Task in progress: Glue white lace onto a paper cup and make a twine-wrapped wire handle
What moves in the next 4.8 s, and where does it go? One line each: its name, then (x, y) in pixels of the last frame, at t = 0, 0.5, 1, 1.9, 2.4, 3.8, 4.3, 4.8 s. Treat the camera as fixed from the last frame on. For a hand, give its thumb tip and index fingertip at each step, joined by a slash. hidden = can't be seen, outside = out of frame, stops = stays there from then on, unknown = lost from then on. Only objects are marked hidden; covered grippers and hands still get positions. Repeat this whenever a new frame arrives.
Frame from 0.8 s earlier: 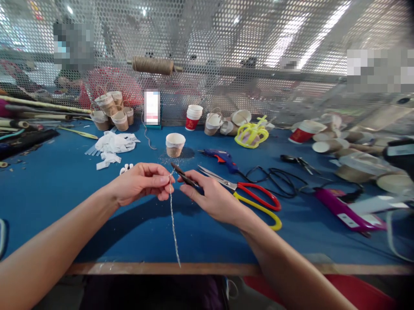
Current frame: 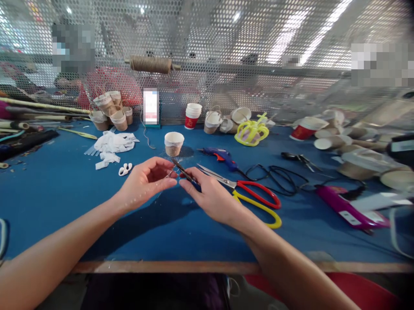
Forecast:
blue-handled pliers: (190, 178) (187, 180) (188, 176) (190, 174) (198, 172) (188, 177) (186, 178) (186, 181)
twisted silver wire: (162, 184) (153, 195) (151, 194) (151, 185) (172, 167) (149, 169) (161, 191) (159, 191)
left hand: (176, 180)/(172, 168) (171, 168)/(169, 177) (172, 178)/(174, 171) (172, 171)/(171, 169) (165, 169)/(163, 175) (168, 167)/(168, 171) (176, 169)/(170, 177) (173, 172)/(169, 179)
right hand: (180, 179)/(180, 182) (179, 182)/(177, 177) (180, 178)/(178, 182) (181, 176)/(181, 179) (186, 169)/(187, 169) (178, 181)/(178, 179) (178, 181)/(176, 179) (175, 185)/(175, 184)

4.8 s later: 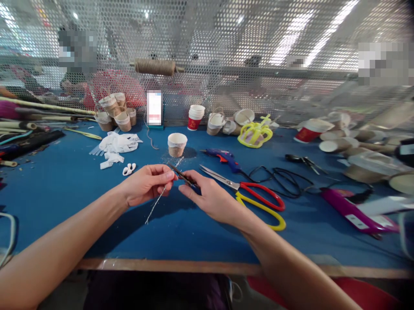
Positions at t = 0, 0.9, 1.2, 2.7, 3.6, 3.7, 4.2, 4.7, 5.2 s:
blue-handled pliers: (190, 181) (190, 177) (192, 180) (195, 173) (196, 172) (195, 172) (197, 169) (195, 171) (192, 177)
twisted silver wire: (163, 191) (163, 176) (162, 165) (176, 164) (177, 162) (176, 163) (176, 164) (179, 171) (169, 173)
left hand: (177, 172)/(172, 179) (176, 171)/(174, 169) (175, 165)/(171, 171) (174, 172)/(180, 166) (172, 172)/(179, 167) (175, 173)/(179, 169) (176, 172)/(174, 174) (177, 177)/(178, 171) (172, 169)/(176, 169)
right hand: (179, 185)/(178, 184) (181, 178)/(185, 188) (181, 180)/(182, 182) (186, 173)/(186, 179) (187, 173)/(188, 177) (186, 173)/(186, 177) (188, 171)/(189, 171) (187, 172)/(189, 175) (182, 179)/(183, 183)

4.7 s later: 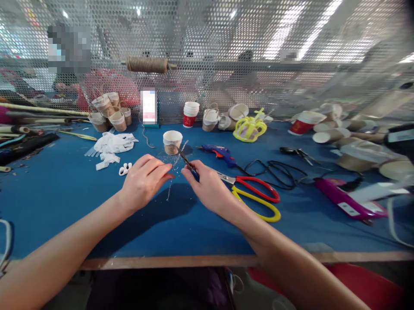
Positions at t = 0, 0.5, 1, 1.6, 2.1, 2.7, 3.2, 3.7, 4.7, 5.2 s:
blue-handled pliers: (191, 167) (188, 173) (184, 176) (186, 174) (185, 173) (183, 175) (181, 174) (185, 171) (181, 174) (187, 166)
twisted silver wire: (174, 168) (164, 171) (162, 166) (163, 168) (162, 164) (167, 164) (168, 162) (170, 160) (170, 161) (174, 158)
left hand: (173, 174)/(173, 168) (167, 167)/(171, 166) (164, 166)/(170, 167) (166, 165)/(166, 162) (166, 165)/(165, 165) (166, 166)/(169, 166) (167, 163)/(167, 164) (168, 166)/(167, 166) (167, 171)/(162, 179) (160, 163)/(168, 157)
right hand: (183, 169)/(184, 172) (178, 175)/(179, 179) (177, 179)/(181, 187) (177, 177)/(182, 185) (177, 175)/(178, 180) (174, 178)/(178, 183) (172, 174)/(173, 182) (177, 172)/(178, 177) (174, 178)/(177, 175) (179, 169)/(181, 174)

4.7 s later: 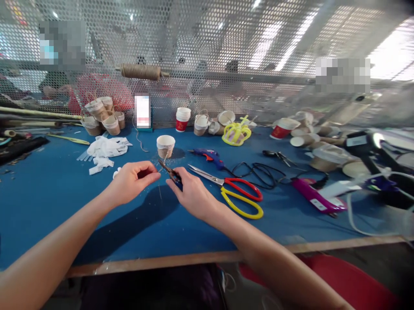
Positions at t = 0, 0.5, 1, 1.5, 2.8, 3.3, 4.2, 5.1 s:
blue-handled pliers: (174, 177) (179, 169) (178, 173) (181, 170) (181, 173) (182, 170) (180, 172) (176, 180)
twisted silver wire: (163, 164) (167, 162) (166, 162) (168, 159) (166, 164) (169, 161) (170, 159) (166, 162)
left hand: (161, 175)/(156, 182) (154, 167)/(161, 161) (162, 165)/(160, 166) (154, 170)/(162, 166) (163, 166)/(161, 171) (164, 175)/(165, 173) (161, 173)/(158, 173) (162, 173)/(156, 179)
right hand: (168, 181)/(170, 178) (172, 172)/(174, 177) (170, 175)/(170, 178) (174, 171)/(175, 175) (172, 174)/(173, 173) (174, 172)/(176, 173) (174, 174)/(175, 173) (169, 182)/(169, 183)

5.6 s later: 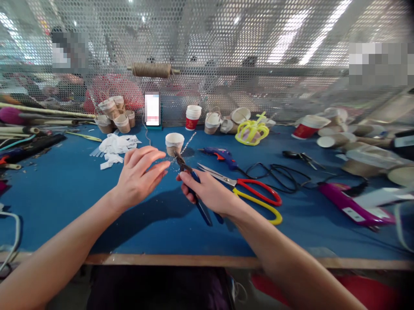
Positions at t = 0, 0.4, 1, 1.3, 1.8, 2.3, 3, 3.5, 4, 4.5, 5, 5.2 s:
left hand: (163, 171)/(170, 166) (168, 160)/(163, 168) (167, 172)/(171, 167) (168, 161)/(165, 167) (170, 171)/(170, 168) (172, 165)/(167, 172) (171, 170)/(166, 168) (172, 172)/(168, 176) (175, 172)/(167, 172) (174, 178)/(166, 182) (166, 168)/(162, 172) (167, 170)/(165, 174)
right hand: (180, 172)/(180, 183) (178, 174)/(182, 185) (180, 172)/(185, 184) (180, 172)/(181, 179) (181, 171)/(183, 178) (179, 173)/(180, 174) (181, 170)/(182, 173) (179, 172)/(182, 182) (181, 171)/(183, 174) (178, 174)/(182, 185) (178, 177)/(178, 178) (178, 179)/(179, 181)

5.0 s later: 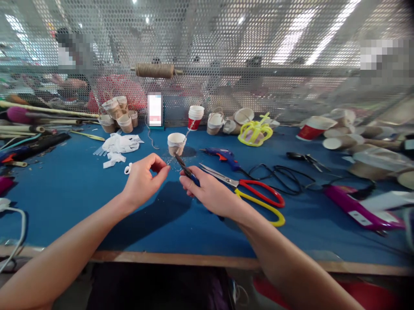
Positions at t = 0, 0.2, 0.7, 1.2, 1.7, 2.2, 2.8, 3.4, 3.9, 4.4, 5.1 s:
blue-handled pliers: (188, 173) (188, 175) (187, 174) (191, 171) (187, 173) (186, 177) (188, 175) (184, 185) (189, 176) (191, 170) (188, 204)
twisted silver wire: (181, 146) (188, 148) (186, 146) (191, 138) (185, 140) (181, 144) (185, 145) (167, 173) (152, 146) (170, 159) (178, 175)
left hand: (169, 167)/(165, 171) (170, 169)/(168, 173) (173, 168)/(168, 179) (175, 173)/(168, 169) (170, 170)/(169, 176) (173, 175)/(167, 182) (170, 173)/(171, 182) (163, 187)/(166, 187) (158, 149)/(154, 156) (176, 170)/(177, 172) (178, 182)/(182, 196)
right hand: (180, 176)/(180, 178) (180, 179)/(181, 181) (180, 177)/(181, 178) (184, 172)/(185, 173) (182, 176)/(184, 176) (179, 179)/(182, 186) (180, 178)/(180, 179) (177, 189)/(173, 187) (181, 181)/(178, 178) (182, 172)/(181, 175) (180, 174)/(173, 167)

